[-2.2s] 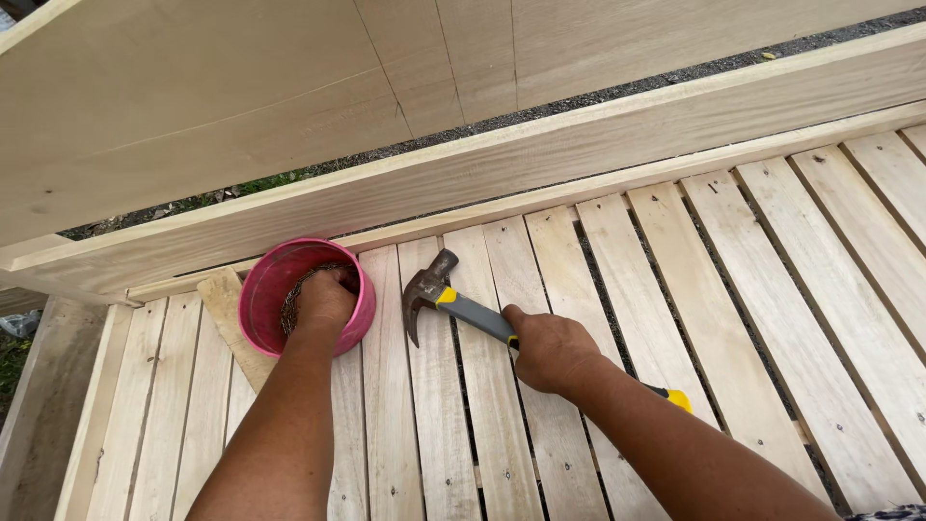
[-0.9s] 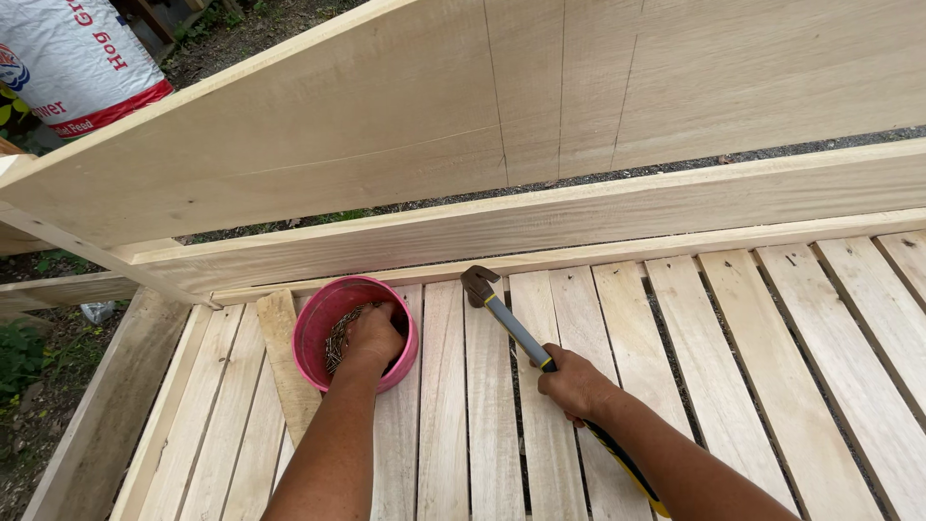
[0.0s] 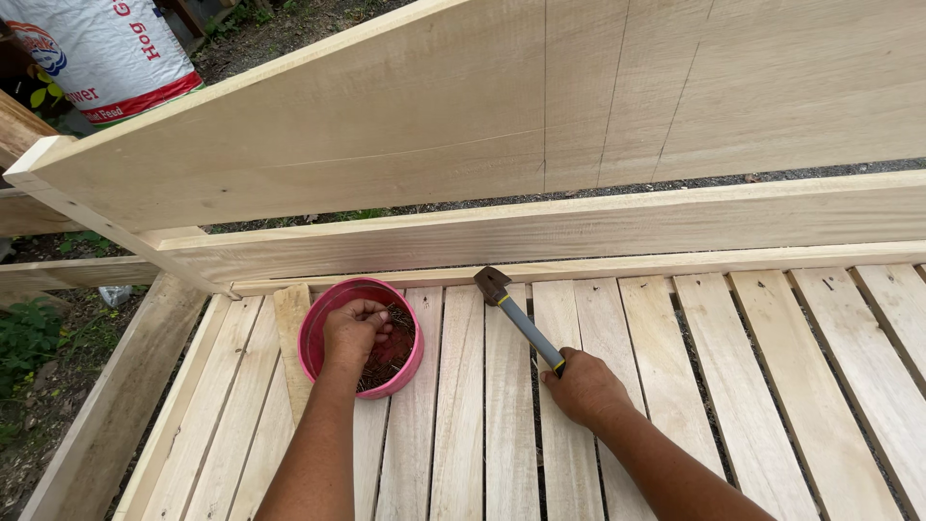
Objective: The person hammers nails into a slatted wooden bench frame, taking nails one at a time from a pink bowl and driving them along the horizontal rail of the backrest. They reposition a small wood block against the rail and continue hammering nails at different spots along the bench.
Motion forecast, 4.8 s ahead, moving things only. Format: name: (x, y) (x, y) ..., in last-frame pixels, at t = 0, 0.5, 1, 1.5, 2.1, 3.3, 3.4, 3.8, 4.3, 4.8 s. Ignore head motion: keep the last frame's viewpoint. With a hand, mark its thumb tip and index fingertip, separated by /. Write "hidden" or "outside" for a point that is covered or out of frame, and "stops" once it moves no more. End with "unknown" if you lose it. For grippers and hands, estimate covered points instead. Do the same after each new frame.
claw hammer with gray and yellow handle: (532, 334) (550, 327) (510, 307) (476, 315) (481, 310) (546, 333) (546, 332) (544, 318) (527, 323) (523, 318)
small metal nail: hidden hidden hidden hidden (358, 268) (468, 294) (468, 295) (469, 298) (467, 296) hidden
left hand: (387, 308)/(391, 306) (357, 329)/(355, 317) (351, 323)/(353, 315) (360, 329)/(357, 314) (366, 264)/(365, 258) (468, 296)/(470, 292) (469, 297)/(471, 293) (472, 297)/(472, 295) (469, 300)/(468, 294) (424, 280)/(426, 277)
right hand: (543, 374)/(560, 368) (562, 374)/(583, 363) (518, 348)/(542, 346) (491, 348)/(514, 352) (500, 340)/(527, 346) (557, 375)/(583, 381) (557, 372)/(582, 382) (554, 359)/(580, 369) (538, 359)/(564, 369) (535, 353)/(561, 364)

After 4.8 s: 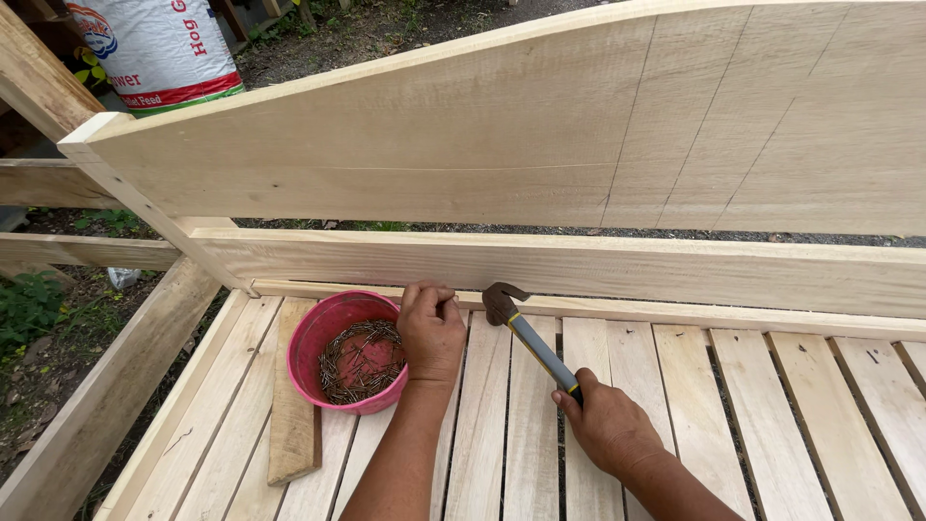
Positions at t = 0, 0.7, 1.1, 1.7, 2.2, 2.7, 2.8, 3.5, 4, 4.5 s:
claw hammer with gray and yellow handle: (543, 353) (538, 347) (600, 363) (598, 363) (602, 361) (598, 364) (597, 366) (596, 370) (590, 353) (590, 351)
small metal nail: hidden hidden hidden hidden hidden (506, 311) (515, 317) (521, 324) stops
left hand: (446, 302)/(448, 299) (408, 321)/(413, 320) (400, 347)/(388, 331) (400, 347)/(402, 341) (374, 318)/(376, 308) (515, 312)/(517, 309) (519, 317)/(518, 313) (521, 325)/(521, 324) (524, 323)/(521, 325) (520, 327)/(515, 320)
right hand: (553, 391)/(578, 406) (547, 385)/(573, 395) (613, 401)/(641, 416) (612, 400)/(639, 414) (616, 399)/(641, 413) (613, 403)/(639, 419) (611, 404)/(639, 419) (603, 412)/(634, 432) (601, 397)/(627, 414) (602, 400)/(627, 415)

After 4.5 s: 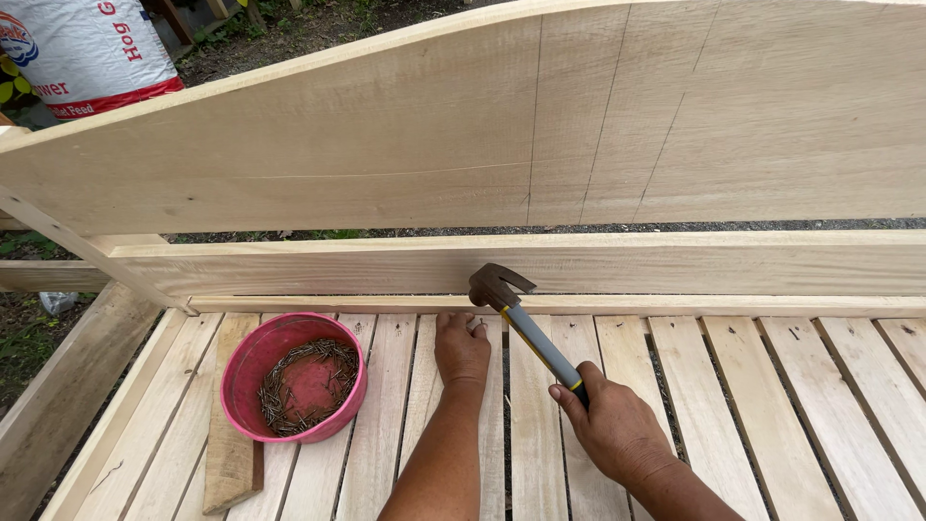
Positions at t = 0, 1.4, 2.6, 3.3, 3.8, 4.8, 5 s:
claw hammer with gray and yellow handle: (543, 346) (589, 351) (596, 352) (588, 352) (595, 357) (589, 365) (590, 366)
small metal nail: hidden hidden (378, 334) (453, 325) (510, 319) (518, 322) (518, 324)
left hand: (478, 325)/(473, 319) (385, 342)/(391, 334) (373, 336)/(379, 321) (365, 331)/(374, 320) (515, 315)/(518, 310) (518, 321)/(520, 320) (519, 323)/(521, 323)
right hand: (555, 393)/(581, 405) (596, 391)/(625, 409) (602, 392)/(630, 411) (594, 393)/(621, 409) (597, 398)/(626, 418) (593, 411)/(621, 431) (594, 410)/(619, 434)

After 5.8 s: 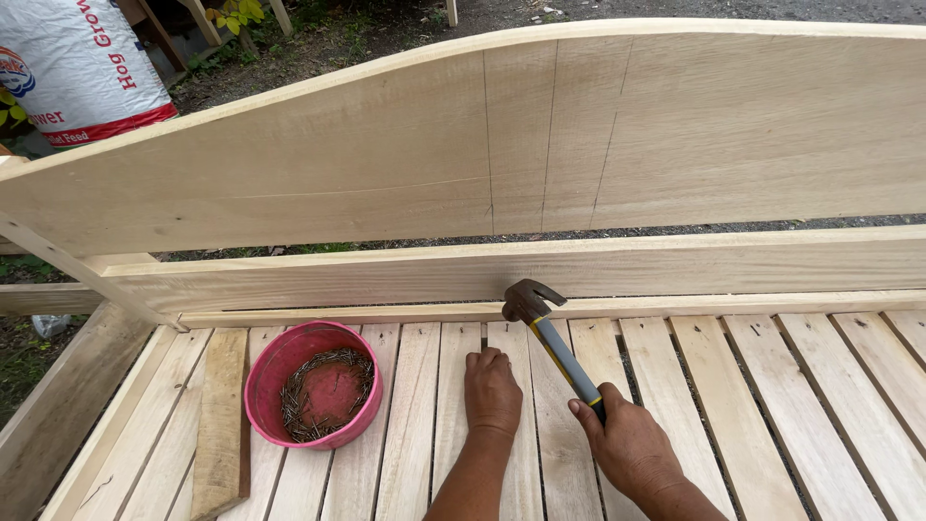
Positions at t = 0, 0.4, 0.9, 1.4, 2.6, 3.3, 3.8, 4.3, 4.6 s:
claw hammer with gray and yellow handle: (566, 360) (562, 358) (557, 354) (555, 358) (496, 385) (490, 376) (439, 367) (494, 369) (533, 370)
small wood block: (221, 421) (221, 421) (221, 421) (221, 421) (221, 421) (221, 421) (213, 399) (166, 364) (322, 397)
left hand: (505, 365)/(509, 365) (505, 376)/(510, 371) (507, 373)/(511, 371) (508, 371)/(512, 370) (418, 365)/(425, 363) (259, 368)/(254, 356) (307, 433)/(261, 382) (241, 377)/(199, 361) (361, 362)/(361, 351)
right hand: (575, 405)/(598, 425) (566, 397)/(592, 419) (567, 399)/(594, 420) (559, 397)/(587, 416) (500, 423)/(529, 438) (492, 414)/(524, 428) (444, 405)/(480, 415) (499, 405)/(531, 420) (535, 405)/(566, 428)

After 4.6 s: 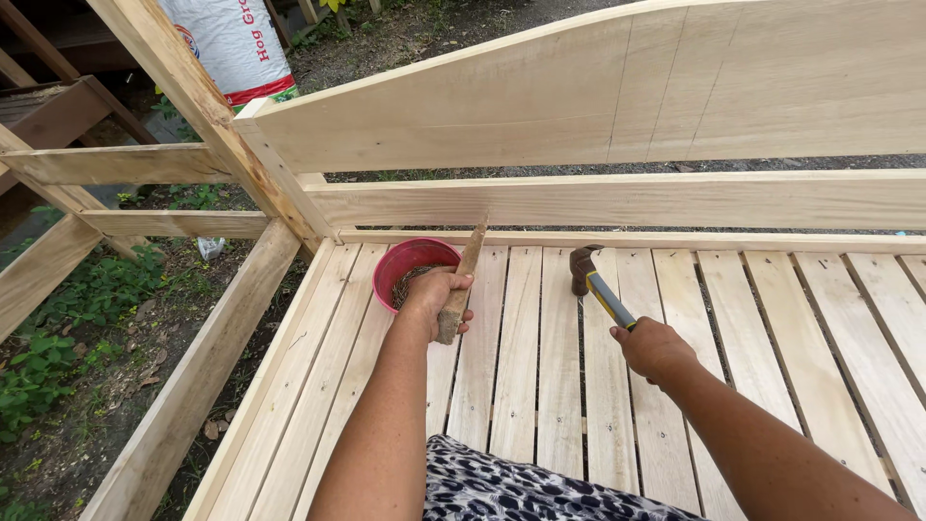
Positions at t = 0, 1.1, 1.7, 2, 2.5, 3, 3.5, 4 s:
claw hammer with gray and yellow handle: (611, 301) (609, 304) (599, 309) (594, 309) (571, 313) (595, 314) (560, 233) (582, 259)
small wood block: (462, 282) (505, 279) (483, 275) (487, 234) (501, 224) (495, 210) (498, 214) (488, 217)
left hand: (470, 279)/(465, 275) (495, 269)/(507, 264) (480, 261)/(488, 261) (487, 254)/(477, 227) (509, 249)/(491, 227) (506, 227)/(482, 193) (506, 234)/(476, 192) (503, 237)/(482, 200)
right hand: (611, 328)/(636, 352) (610, 331)/(634, 352) (600, 336)/(626, 355) (597, 336)/(623, 353) (579, 344)/(603, 362) (597, 342)/(621, 362) (561, 268)/(574, 281) (585, 289)/(603, 308)

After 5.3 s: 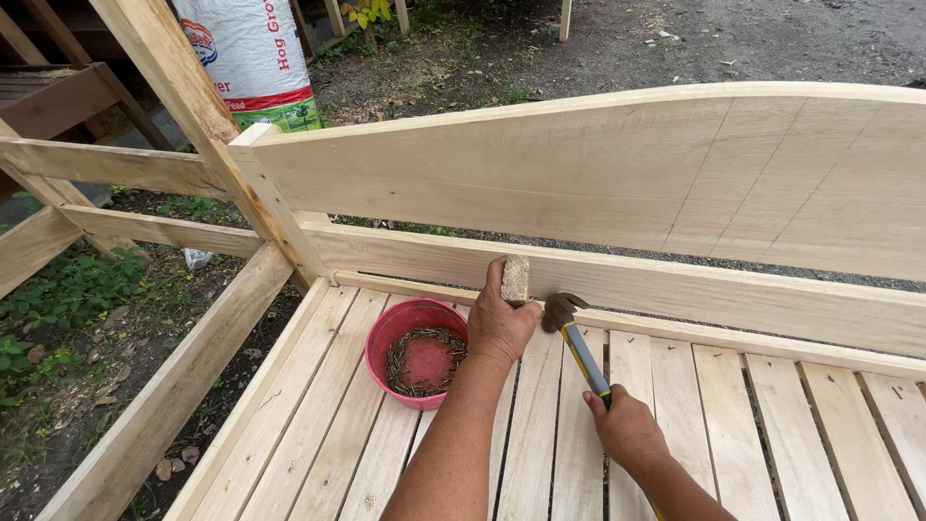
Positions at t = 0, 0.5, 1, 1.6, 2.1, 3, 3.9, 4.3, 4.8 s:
claw hammer with gray and yellow handle: (586, 360) (586, 359) (569, 346) (575, 337) (604, 371) (632, 393) (630, 315) (627, 320) (635, 301)
small wood block: (515, 285) (515, 285) (516, 285) (519, 286) (517, 301) (546, 294) (537, 293) (540, 299) (550, 298)
left hand: (533, 305)/(511, 259) (533, 303)/(512, 259) (532, 305)/(511, 259) (537, 307)/(515, 263) (534, 316)/(513, 272) (562, 308)/(548, 264) (554, 305)/(537, 277) (556, 310)/(541, 298) (564, 317)/(550, 305)
right hand: (587, 391)/(606, 415) (587, 386)/(609, 407) (574, 375)/(597, 395) (583, 372)/(606, 391) (610, 405)/(635, 422) (629, 427)/(652, 455) (632, 359)/(647, 384) (635, 372)/(656, 388) (642, 356)/(651, 375)

